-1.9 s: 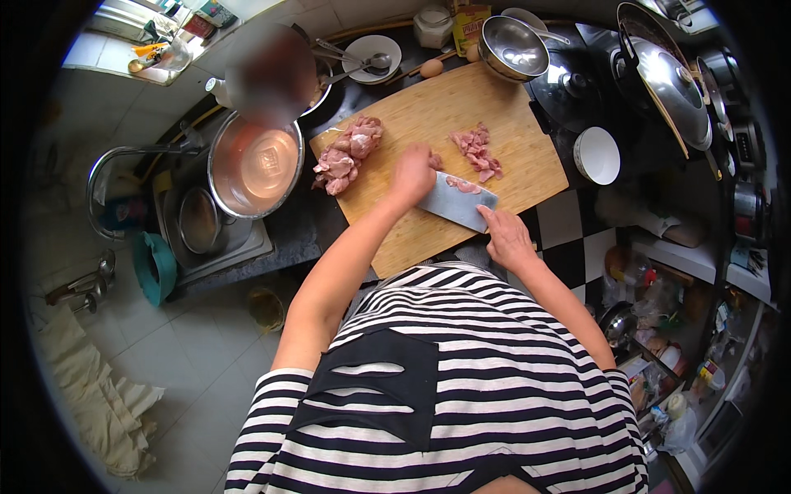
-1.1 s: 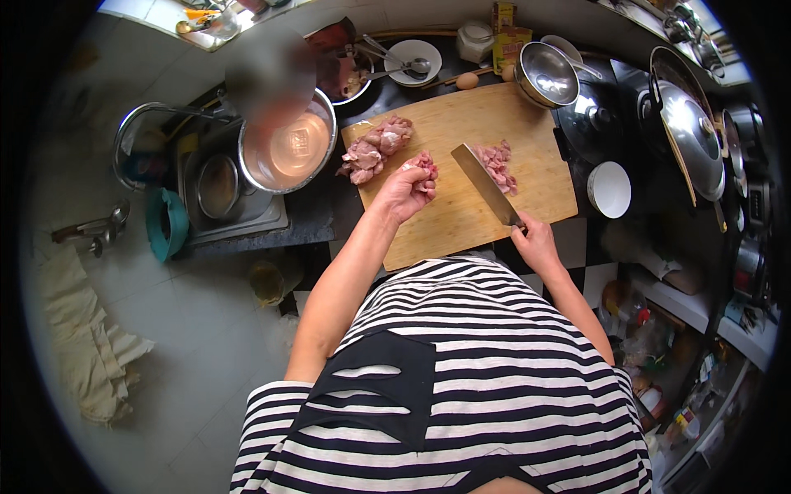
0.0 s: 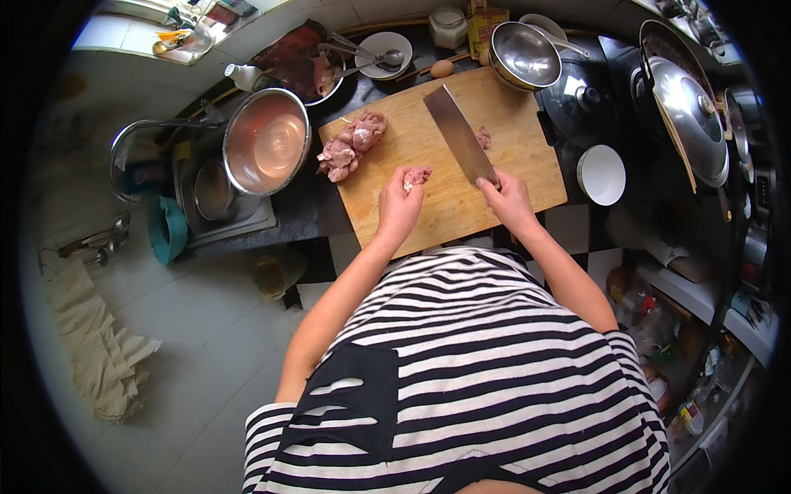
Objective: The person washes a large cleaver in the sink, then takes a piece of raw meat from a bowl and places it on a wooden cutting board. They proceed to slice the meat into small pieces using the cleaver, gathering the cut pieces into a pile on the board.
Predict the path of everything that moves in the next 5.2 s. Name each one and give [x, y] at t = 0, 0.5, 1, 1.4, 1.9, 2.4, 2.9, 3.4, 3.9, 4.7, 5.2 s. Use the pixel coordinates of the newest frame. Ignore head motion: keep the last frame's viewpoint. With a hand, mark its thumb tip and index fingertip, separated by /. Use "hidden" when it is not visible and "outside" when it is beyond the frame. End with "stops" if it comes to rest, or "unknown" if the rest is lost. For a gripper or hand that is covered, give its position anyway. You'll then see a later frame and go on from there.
large steel cleaver: [463, 140] [470, 184] [460, 198] [451, 192] [454, 192] [432, 187] [454, 194] [444, 176] [452, 197] [455, 198] [451, 155]
small piece of raw meat: [417, 177] [437, 186] [438, 188] stops
left hand: [422, 184]/[421, 166] [435, 215]/[440, 194] [443, 205]/[447, 191] [445, 206]/[451, 193] [441, 207]/[443, 191] [442, 212]/[443, 196] [436, 210]/[440, 191] [437, 211]/[442, 197] stops
right hand: [479, 180]/[479, 179] [495, 208]/[492, 201] [502, 227]/[499, 216] [493, 213]/[493, 211] [497, 209]/[499, 209] [476, 202]/[478, 200] [500, 214]/[501, 212] [474, 193]/[471, 182] [498, 217]/[498, 214] [498, 215]/[500, 215] [478, 189]/[480, 186]

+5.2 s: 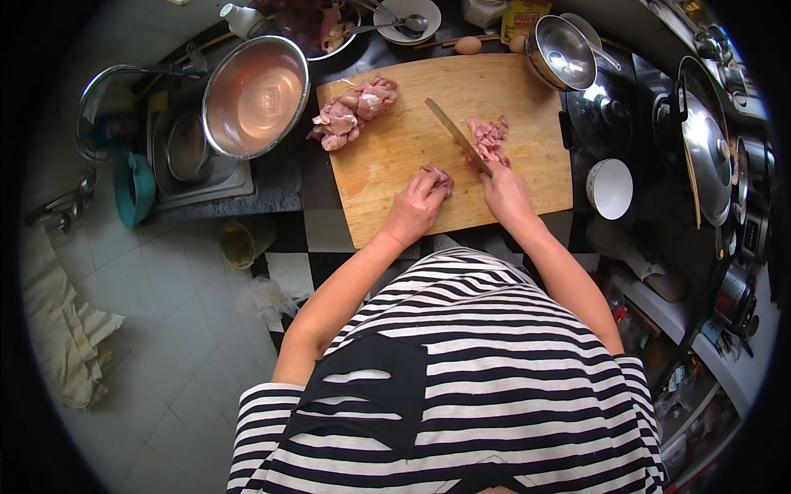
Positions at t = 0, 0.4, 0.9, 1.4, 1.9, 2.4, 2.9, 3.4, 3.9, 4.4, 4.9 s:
large steel cleaver: [462, 140] [458, 192] [440, 176] [462, 139] [461, 194] [449, 189] [466, 135] [456, 197] [455, 197] [431, 180] [452, 195]
right hand: [485, 181]/[488, 177] [501, 222]/[502, 221] [486, 207]/[484, 203] [488, 175]/[489, 172] [503, 223]/[506, 223] [493, 220]/[493, 214] [490, 172]/[491, 172] [498, 223]/[500, 222] [497, 227]/[497, 223] [472, 207]/[473, 202] [494, 220]/[496, 219]

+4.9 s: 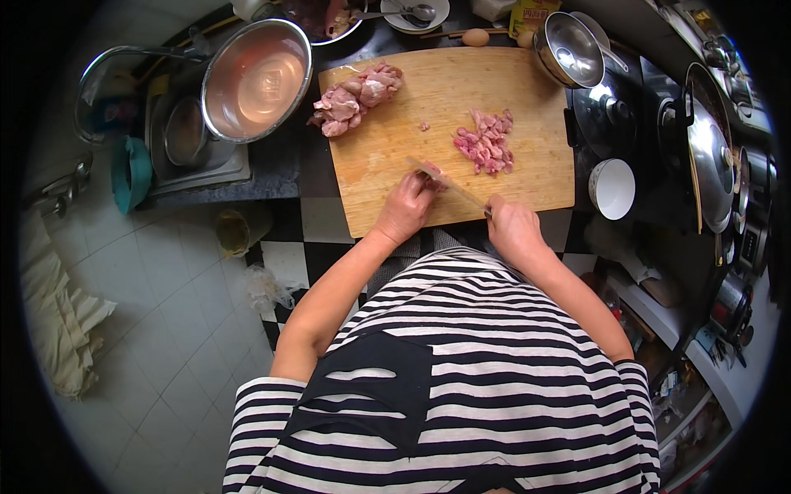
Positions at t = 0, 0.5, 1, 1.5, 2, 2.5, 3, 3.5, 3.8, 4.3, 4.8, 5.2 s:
large steel cleaver: [452, 186] [431, 174] [429, 170] [465, 160] [451, 187] [440, 183] [475, 172] [441, 179] [442, 142] [462, 186] [484, 174] [477, 188]
left hand: [432, 194]/[439, 182] [428, 193]/[435, 182] [432, 193]/[439, 179] [434, 195]/[444, 182] [430, 194]/[440, 182] [427, 196]/[435, 187] [429, 192]/[440, 178] [429, 197]/[435, 186] [434, 195]/[445, 186] [431, 212]/[443, 194] [433, 211]/[444, 193] [436, 207]/[445, 192]
right hand: [494, 213]/[496, 213] [474, 206]/[474, 199] [474, 201]/[474, 194] [496, 194]/[497, 193] [492, 218]/[493, 217] [479, 213]/[481, 208] [505, 202]/[506, 202] [484, 209]/[484, 205] [470, 180]/[472, 173] [492, 220]/[496, 218] [509, 216]/[512, 212] [504, 220]/[508, 219]

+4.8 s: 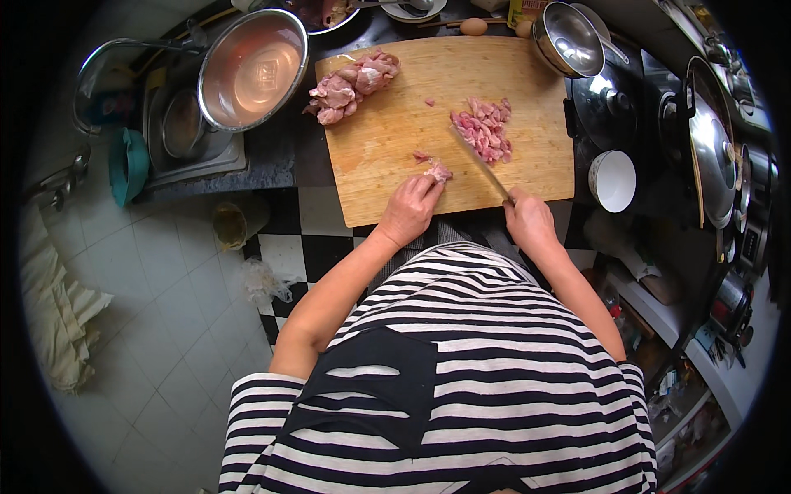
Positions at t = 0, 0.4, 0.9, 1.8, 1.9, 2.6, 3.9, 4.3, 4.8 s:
large steel cleaver: [482, 164] [475, 178] [471, 193] [470, 188] [469, 194] [472, 194] [444, 181] [451, 184] [455, 182]
right hand: [507, 206]/[510, 203] [503, 211]/[507, 211] [509, 223]/[511, 223] [504, 220]/[508, 217] [503, 221]/[507, 217] [510, 216]/[511, 214] [493, 202]/[492, 199] [498, 205]/[498, 201] [500, 207]/[501, 202]

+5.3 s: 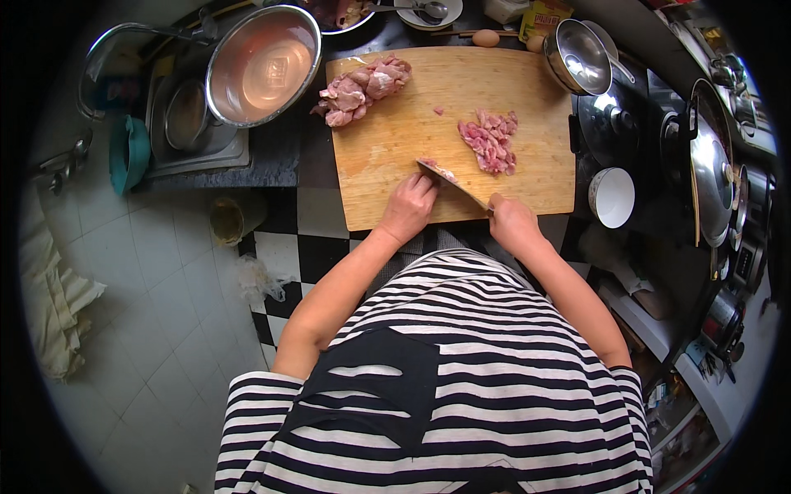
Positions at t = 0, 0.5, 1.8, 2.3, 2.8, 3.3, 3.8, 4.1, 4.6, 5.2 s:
large steel cleaver: [457, 186] [476, 183] [482, 191] [481, 191] [475, 189] [476, 190] [451, 197] [410, 177] [394, 175] [394, 181]
large chunk of raw meat: [363, 90] [363, 90] [372, 81] [367, 94] [365, 100] [371, 94] [367, 94] [371, 96] [375, 111] [387, 123]
left hand: [430, 197]/[436, 186] [402, 204]/[414, 190] [387, 90]/[379, 67] [373, 107]/[382, 91] [377, 125]/[365, 122] [384, 94]/[375, 107] [372, 106]/[364, 103] [370, 97]/[373, 77] [370, 130]/[363, 98] [387, 149]/[382, 109]
right hand: [493, 211]/[494, 208] [497, 221]/[501, 219] [497, 230]/[501, 228] [496, 229]/[500, 227] [499, 227]/[505, 226] [501, 227]/[507, 227] [495, 231]/[499, 217] [473, 208]/[470, 176] [454, 182]/[460, 158] [417, 115]/[413, 113]

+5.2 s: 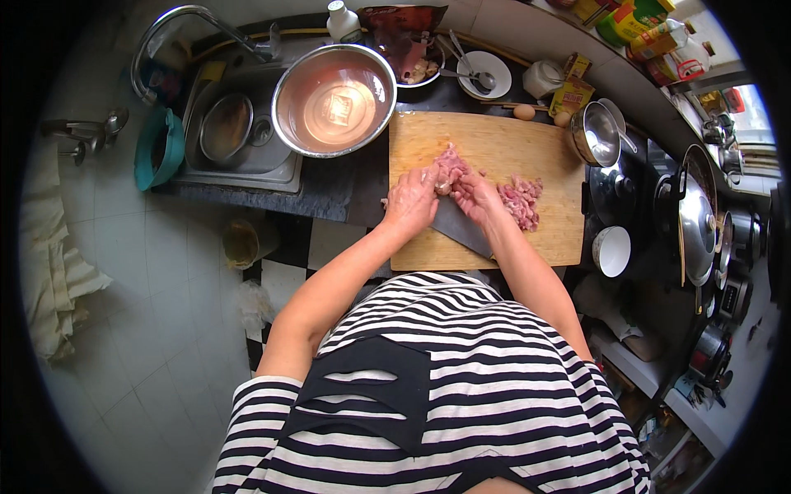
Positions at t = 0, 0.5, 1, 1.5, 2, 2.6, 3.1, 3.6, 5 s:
large chunk of raw meat: [435, 177] [439, 175] [437, 174] [437, 172] [438, 161] [458, 151] [455, 154] [445, 147] [463, 181]
left hand: [433, 200]/[436, 164] [434, 197]/[437, 168] [429, 192]/[431, 161] [428, 189]/[430, 159] [435, 153]/[440, 151] [448, 139]/[466, 138] [443, 142]/[465, 142] [432, 138]/[451, 139] [451, 163]/[469, 171]
right hand: [459, 172]/[455, 170] [454, 172]/[452, 172] [469, 180]/[459, 174] [485, 174]/[472, 175] [483, 204]/[481, 185] [464, 189]/[460, 181] [473, 181]/[463, 190] [463, 203]/[456, 217] [475, 201]/[477, 184]

